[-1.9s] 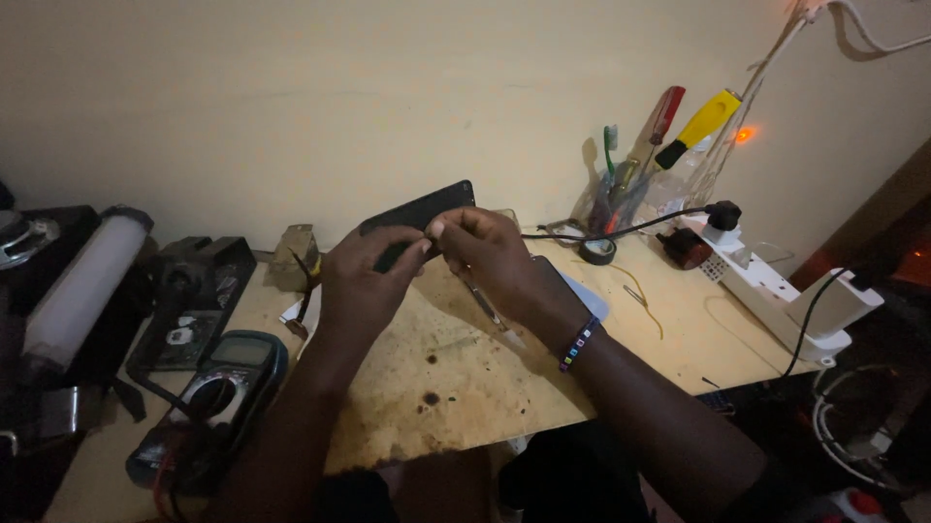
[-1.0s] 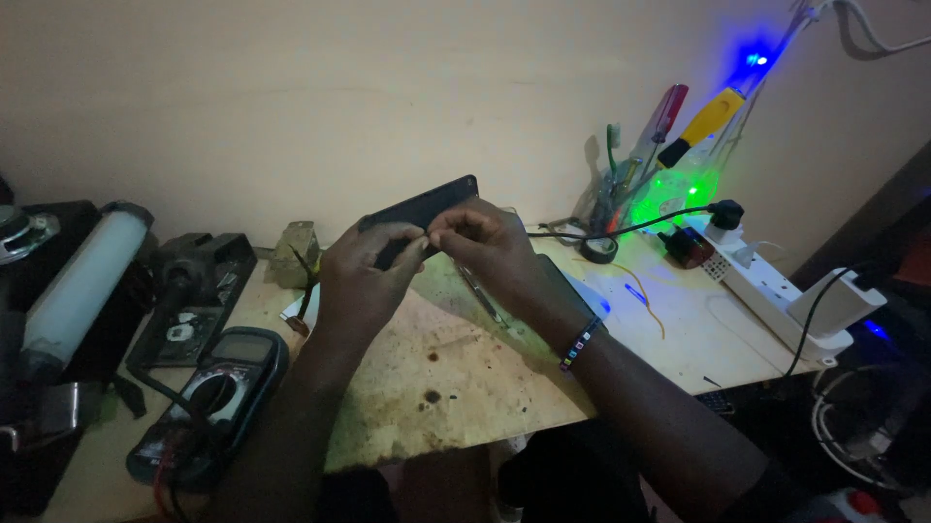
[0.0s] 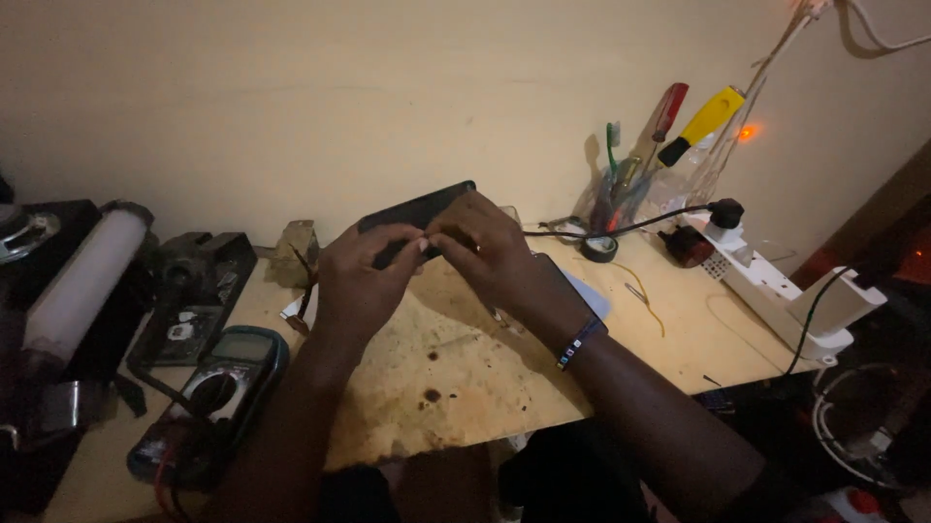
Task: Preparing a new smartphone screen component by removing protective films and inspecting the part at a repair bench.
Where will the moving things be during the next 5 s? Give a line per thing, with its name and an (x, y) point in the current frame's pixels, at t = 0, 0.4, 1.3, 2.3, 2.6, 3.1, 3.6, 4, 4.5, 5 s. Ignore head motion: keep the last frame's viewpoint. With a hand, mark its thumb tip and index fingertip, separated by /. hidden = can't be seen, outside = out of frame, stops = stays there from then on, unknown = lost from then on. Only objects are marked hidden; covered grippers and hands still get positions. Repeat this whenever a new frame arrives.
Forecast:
left hand: (418, 239)/(418, 230) (401, 235)/(412, 221) (405, 233)/(415, 215) (401, 236)/(407, 216) (399, 233)/(407, 213) (399, 231)/(409, 213) (391, 224)/(402, 209) stops
right hand: (427, 236)/(423, 224) (449, 223)/(438, 221) (446, 228)/(437, 231) (446, 231)/(439, 223) (445, 228)/(435, 220) (447, 234)/(427, 230) (454, 225)/(454, 216) (461, 216)/(451, 205) stops

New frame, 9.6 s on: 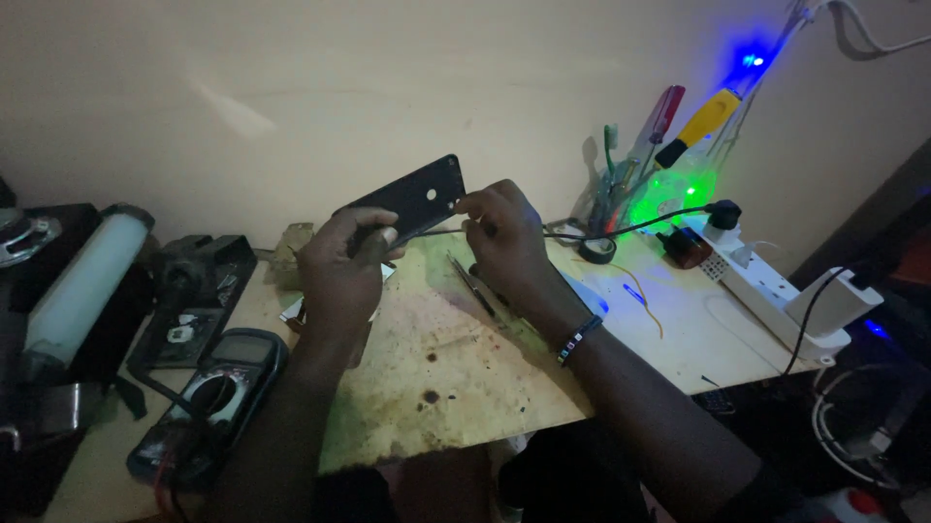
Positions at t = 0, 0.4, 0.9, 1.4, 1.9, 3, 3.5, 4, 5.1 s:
black phone back cover: (404, 202) (406, 202) (408, 214) (399, 211) (399, 218) (389, 211) (397, 209) (413, 204) (434, 222)
smartphone body with black screen: hidden hidden (539, 304) (545, 304) (550, 305) (489, 234) (442, 242) (433, 238) (431, 232)
left hand: (384, 232)/(392, 216) (389, 232)/(394, 215) (396, 236)/(333, 156) (388, 232)/(368, 197) (387, 235)/(366, 203) (382, 227)/(361, 221) (382, 233)/(379, 189) (387, 223)/(394, 183) (424, 242)/(429, 214)
right hand: (468, 219)/(454, 209) (463, 221)/(445, 212) (481, 207)/(476, 191) (494, 272)/(526, 249) (496, 274)/(524, 267) (496, 215)/(487, 207) (474, 217)/(460, 202) (469, 210)/(465, 196) (470, 204)/(468, 190)

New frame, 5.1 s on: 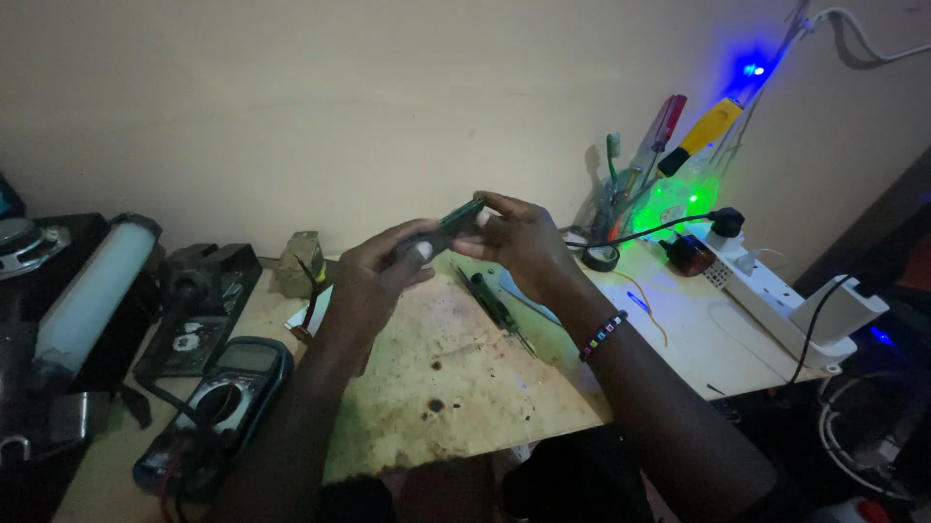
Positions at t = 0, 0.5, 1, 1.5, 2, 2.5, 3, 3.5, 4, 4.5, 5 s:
smartphone body with black screen: (435, 241) (432, 236) (423, 244) (432, 256) (417, 230) (427, 219) (425, 217) (422, 216) (424, 224) (414, 217) (411, 222)
left hand: (428, 251)/(433, 223) (405, 239)/(412, 214) (406, 231)/(407, 222) (421, 238)/(420, 231) (383, 220)/(386, 212) (422, 249)/(413, 240) (424, 249)/(415, 246) (423, 244)/(415, 244) (447, 259)/(436, 279) (426, 247)/(425, 264) (412, 237)/(416, 262)
right hand: (473, 213)/(471, 198) (476, 215)/(476, 195) (461, 227)/(457, 204) (451, 231)/(447, 223) (451, 237)/(453, 205) (465, 227)/(469, 209) (454, 232)/(456, 225) (450, 225)/(451, 230) (455, 222)/(455, 245) (452, 220)/(445, 235) (448, 235)/(431, 233)

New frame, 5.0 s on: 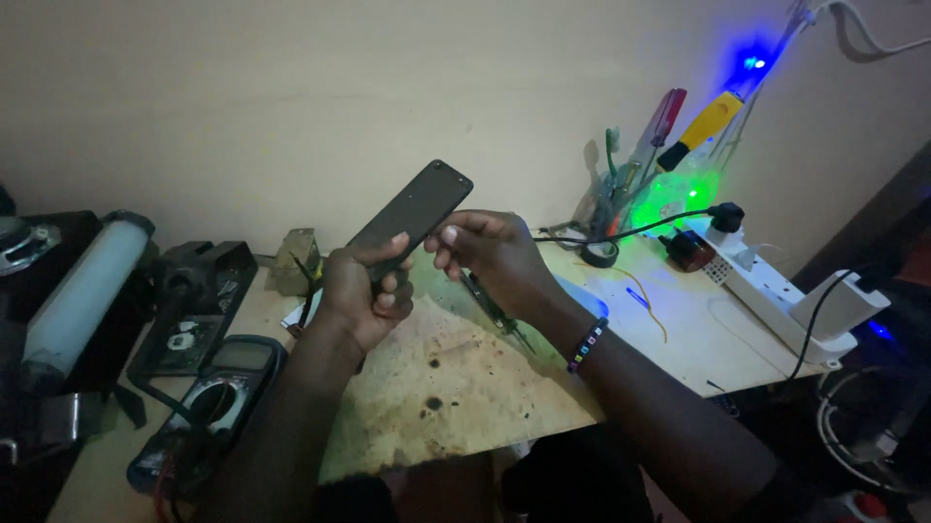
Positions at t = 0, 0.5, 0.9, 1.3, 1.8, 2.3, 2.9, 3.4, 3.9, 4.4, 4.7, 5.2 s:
black phone back cover: hidden hidden (417, 220) hidden hidden hidden hidden hidden hidden hidden (392, 236) (392, 239)
smartphone body with black screen: (407, 219) (409, 213) (422, 220) (426, 225) (401, 228) (379, 243) (380, 240) (380, 241) (387, 242) (380, 239) (387, 242) (388, 245)
left hand: (408, 234)/(412, 259) (418, 235)/(419, 253) (421, 259)/(419, 251) (417, 245)/(422, 237) (384, 210)/(359, 218) (381, 203)/(322, 212) (387, 210)/(321, 208) (379, 211)/(318, 210) (392, 224)/(326, 211) (396, 226)/(320, 200) (406, 238)/(326, 200) (410, 242)/(333, 207)
right hand: (445, 232)/(428, 230) (450, 223)/(433, 229) (439, 218)/(438, 218) (475, 227)/(472, 216) (457, 236)/(450, 222) (444, 260)/(422, 244) (428, 268)/(410, 239) (436, 260)/(409, 235) (435, 258)/(410, 237) (440, 269)/(412, 247) stops

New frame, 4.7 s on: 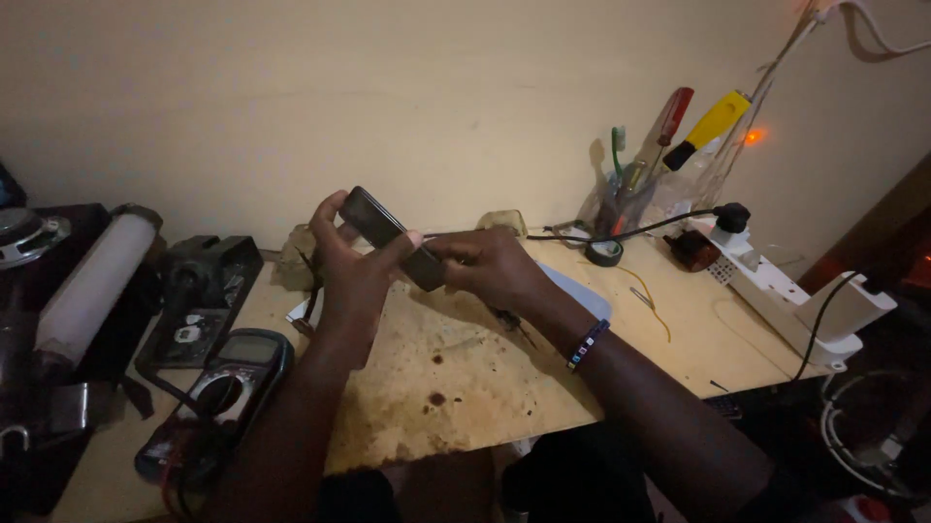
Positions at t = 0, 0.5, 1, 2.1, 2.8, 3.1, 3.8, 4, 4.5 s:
smartphone body with black screen: (393, 238) (394, 241) (401, 241) (424, 248) (416, 250) (385, 221) stops
left hand: (412, 234)/(333, 196) (416, 238)/(339, 203) (426, 240)/(350, 196) (427, 239)/(378, 190) (395, 216)/(379, 195) (401, 211)/(373, 202) (401, 221)/(370, 213) (404, 223)/(372, 211) (402, 227)/(369, 219)
right hand: (442, 269)/(415, 246) (443, 264)/(414, 241) (443, 266)/(416, 241) (422, 208)/(409, 210) (409, 215)/(388, 208) (402, 235)/(389, 208) (412, 235)/(395, 213) (412, 238)/(397, 215) (417, 244)/(397, 227)

